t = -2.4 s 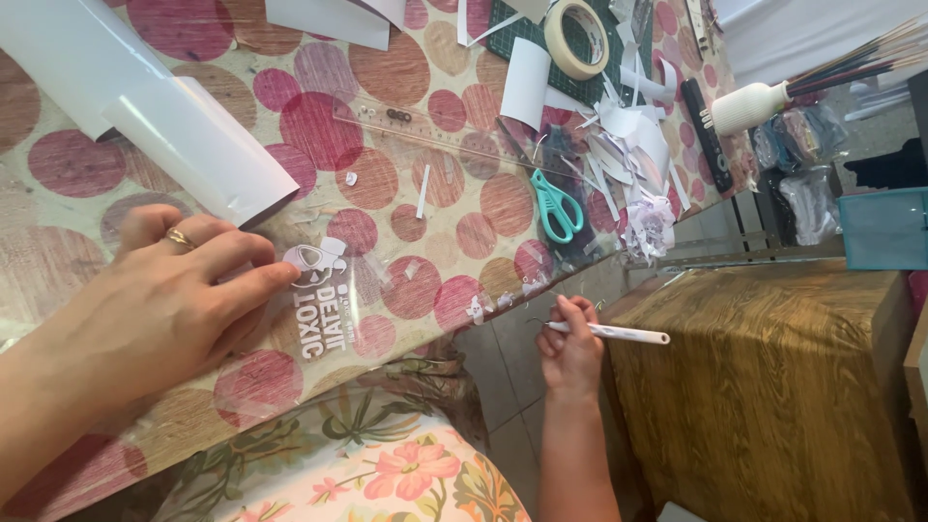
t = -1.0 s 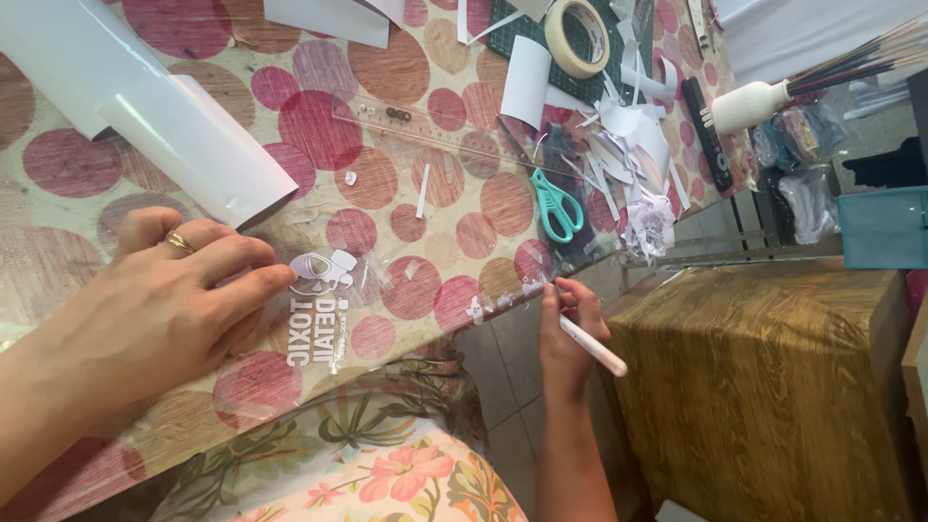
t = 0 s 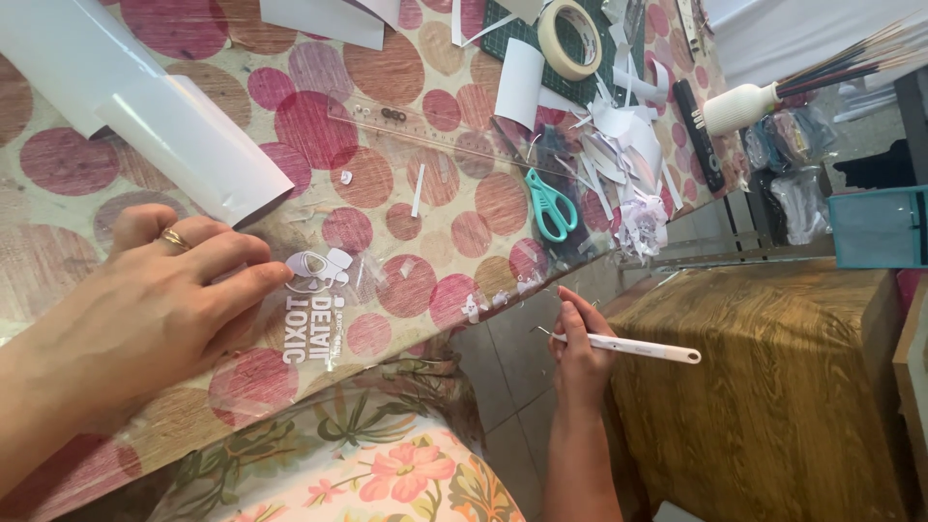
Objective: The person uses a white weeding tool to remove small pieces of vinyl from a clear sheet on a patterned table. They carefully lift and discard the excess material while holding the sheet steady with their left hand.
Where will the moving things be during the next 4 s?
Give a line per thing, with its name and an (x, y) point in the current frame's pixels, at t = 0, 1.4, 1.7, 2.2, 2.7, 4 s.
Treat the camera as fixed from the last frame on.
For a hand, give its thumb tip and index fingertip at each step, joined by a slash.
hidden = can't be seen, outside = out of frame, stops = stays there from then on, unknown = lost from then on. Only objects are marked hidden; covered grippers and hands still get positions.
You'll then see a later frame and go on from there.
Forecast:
white weeding tool: (624, 345) (607, 323) (595, 327) (643, 334) (571, 325) (439, 298)
clear sheet with white vinyl lettering: (315, 307) (314, 309) (312, 308) (310, 310) (304, 317) (285, 337)
left hand: (264, 309)/(283, 274) (259, 304)/(281, 269) (266, 307)/(279, 272) (267, 308)/(277, 274) (269, 292)/(277, 273) (246, 321)/(274, 313)
right hand: (567, 306)/(561, 289) (542, 283)/(542, 279) (539, 286)/(555, 266) (592, 290)/(597, 280) (507, 299)/(517, 295) (352, 307)/(375, 299)

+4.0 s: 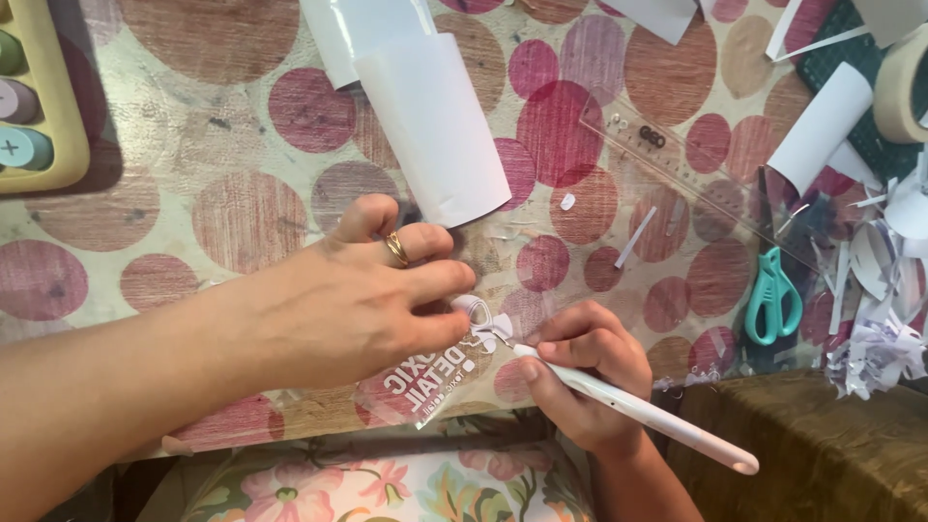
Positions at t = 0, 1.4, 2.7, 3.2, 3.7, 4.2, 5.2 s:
white weeding tool: (632, 407) (641, 396) outside (644, 430) (607, 439) stops
clear sheet with white vinyl lettering: (442, 358) (443, 360) (459, 349) stops
left hand: (411, 324)/(439, 325) (412, 317)/(447, 318) (471, 456)/(489, 427) (440, 483)/(436, 472) (423, 384)/(466, 356) (433, 386)/(465, 360) (431, 386)/(465, 358)
right hand: (524, 361)/(551, 363) (540, 357)/(567, 362) (546, 477)/(567, 479) (561, 363)/(585, 372) (532, 362)/(555, 376) (525, 361)/(550, 377) (525, 365)/(550, 377)

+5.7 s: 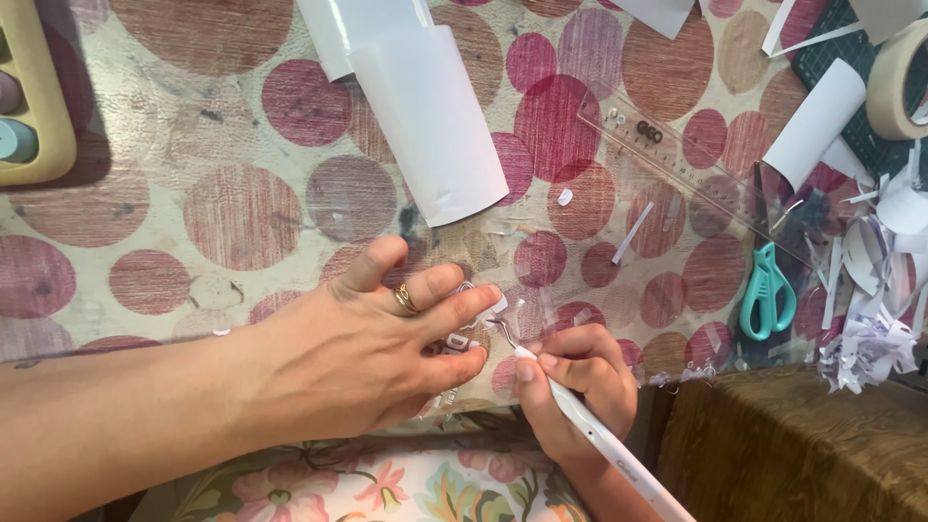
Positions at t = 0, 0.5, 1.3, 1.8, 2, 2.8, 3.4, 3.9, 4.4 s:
white weeding tool: (602, 438) (610, 438) (611, 443) (607, 441) (609, 439) (620, 430) (612, 433) (617, 430) (626, 422)
right hand: (522, 361)/(548, 372) (526, 360)/(549, 372) (525, 363)/(548, 377) (524, 364)/(548, 379) (525, 366)/(550, 380) (537, 365)/(560, 380) (533, 359)/(558, 373) (536, 356)/(561, 375) (540, 352)/(564, 375)

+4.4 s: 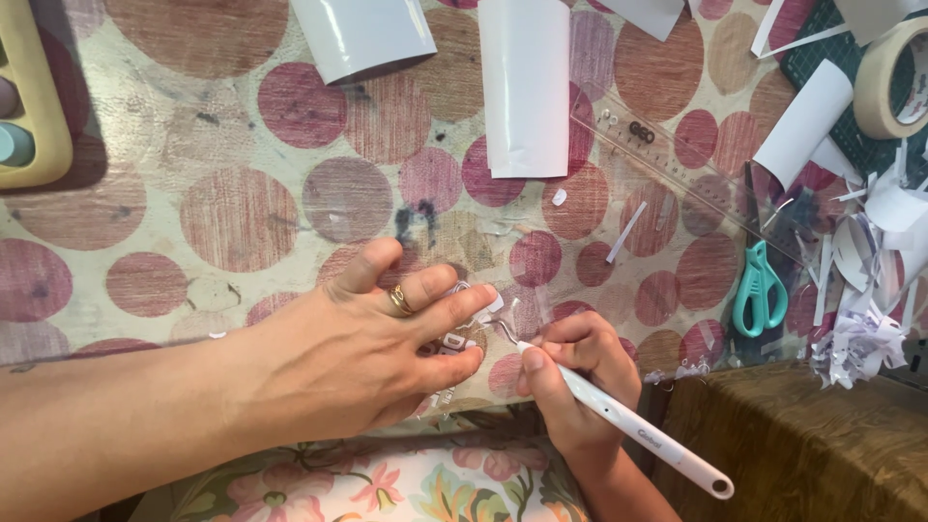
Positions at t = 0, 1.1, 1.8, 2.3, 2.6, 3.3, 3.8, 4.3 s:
white weeding tool: (621, 416) (613, 422) (613, 423) (634, 410) (651, 409) (656, 454) (656, 475) (649, 481)
clear sheet with white vinyl lettering: (452, 344) (452, 343) (452, 344) (456, 345) (444, 357) (465, 353) (464, 360) (479, 332)
left hand: (428, 386)/(462, 356) (428, 386)/(460, 357) (421, 386)/(461, 357) (421, 393)/(475, 374) (424, 318)/(494, 314) (414, 340)/(481, 327) (432, 338)/(452, 355) (451, 359)/(481, 342)
right hand: (536, 348)/(559, 371) (523, 357)/(554, 376) (519, 362)/(549, 375) (559, 357)/(578, 368) (594, 358)/(607, 366) (593, 397)/(605, 402) (589, 412)/(602, 420) (578, 416)/(594, 425)

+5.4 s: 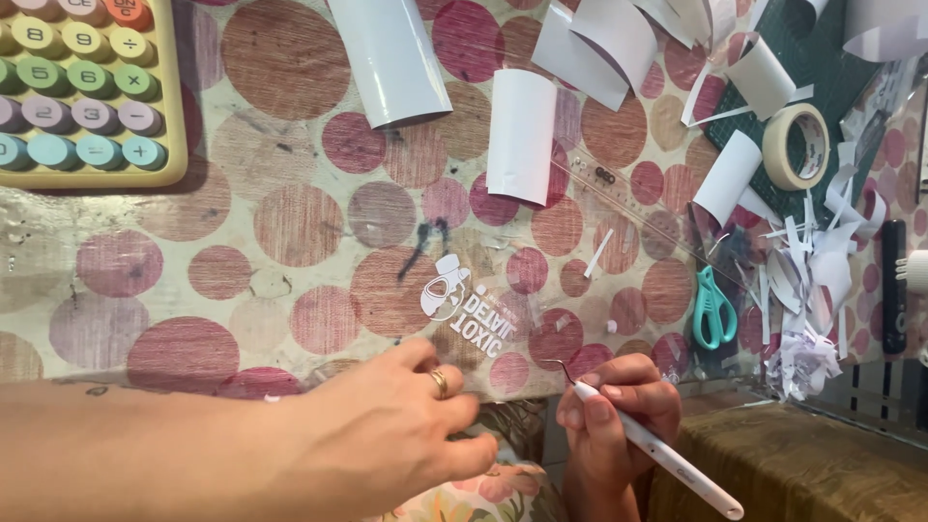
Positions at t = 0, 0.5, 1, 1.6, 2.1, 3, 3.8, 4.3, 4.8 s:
white weeding tool: (650, 444) (651, 452) (637, 436) (604, 419) (593, 413) (589, 411) (591, 401) (585, 414) (589, 406)
clear sheet with white vinyl lettering: (468, 307) (466, 330) (439, 361) (449, 355) stops
left hand: (431, 447)/(450, 441) (412, 360)/(425, 324) (425, 322)/(444, 329) (427, 385)/(459, 378) (414, 384)/(462, 379) (377, 393)/(464, 373) (376, 405)/(466, 371) (388, 397)/(466, 371) (389, 395)/(465, 373)
right hand: (598, 398)/(609, 399) (595, 405)/(606, 403) (569, 385)/(587, 390) (525, 369)/(550, 377) (516, 367)/(539, 375) (517, 373)/(536, 384) (516, 365)/(537, 371) (514, 374)/(531, 387) (517, 370)/(541, 380)

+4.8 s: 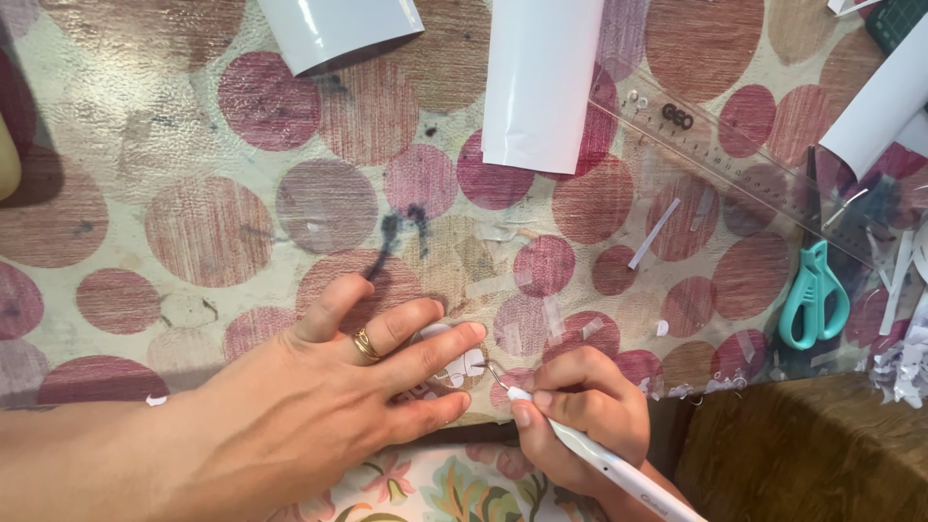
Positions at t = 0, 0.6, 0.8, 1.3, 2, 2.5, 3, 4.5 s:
white weeding tool: (612, 464) (616, 464) (619, 468) (617, 468) (618, 469) (618, 469) (624, 464) (675, 518)
left hand: (363, 428)/(455, 407) (358, 426)/(452, 406) (372, 425)/(451, 407) (370, 421)/(449, 404) (371, 420)/(449, 406) (370, 423)/(450, 405) (371, 420)/(450, 404) (379, 417)/(450, 415)
right hand: (523, 403)/(552, 418) (522, 402)/(549, 410) (523, 404)/(552, 415) (520, 404)/(550, 413) (522, 406)/(554, 417) (521, 404)/(550, 414) (536, 400)/(561, 406) (609, 423)/(620, 449)

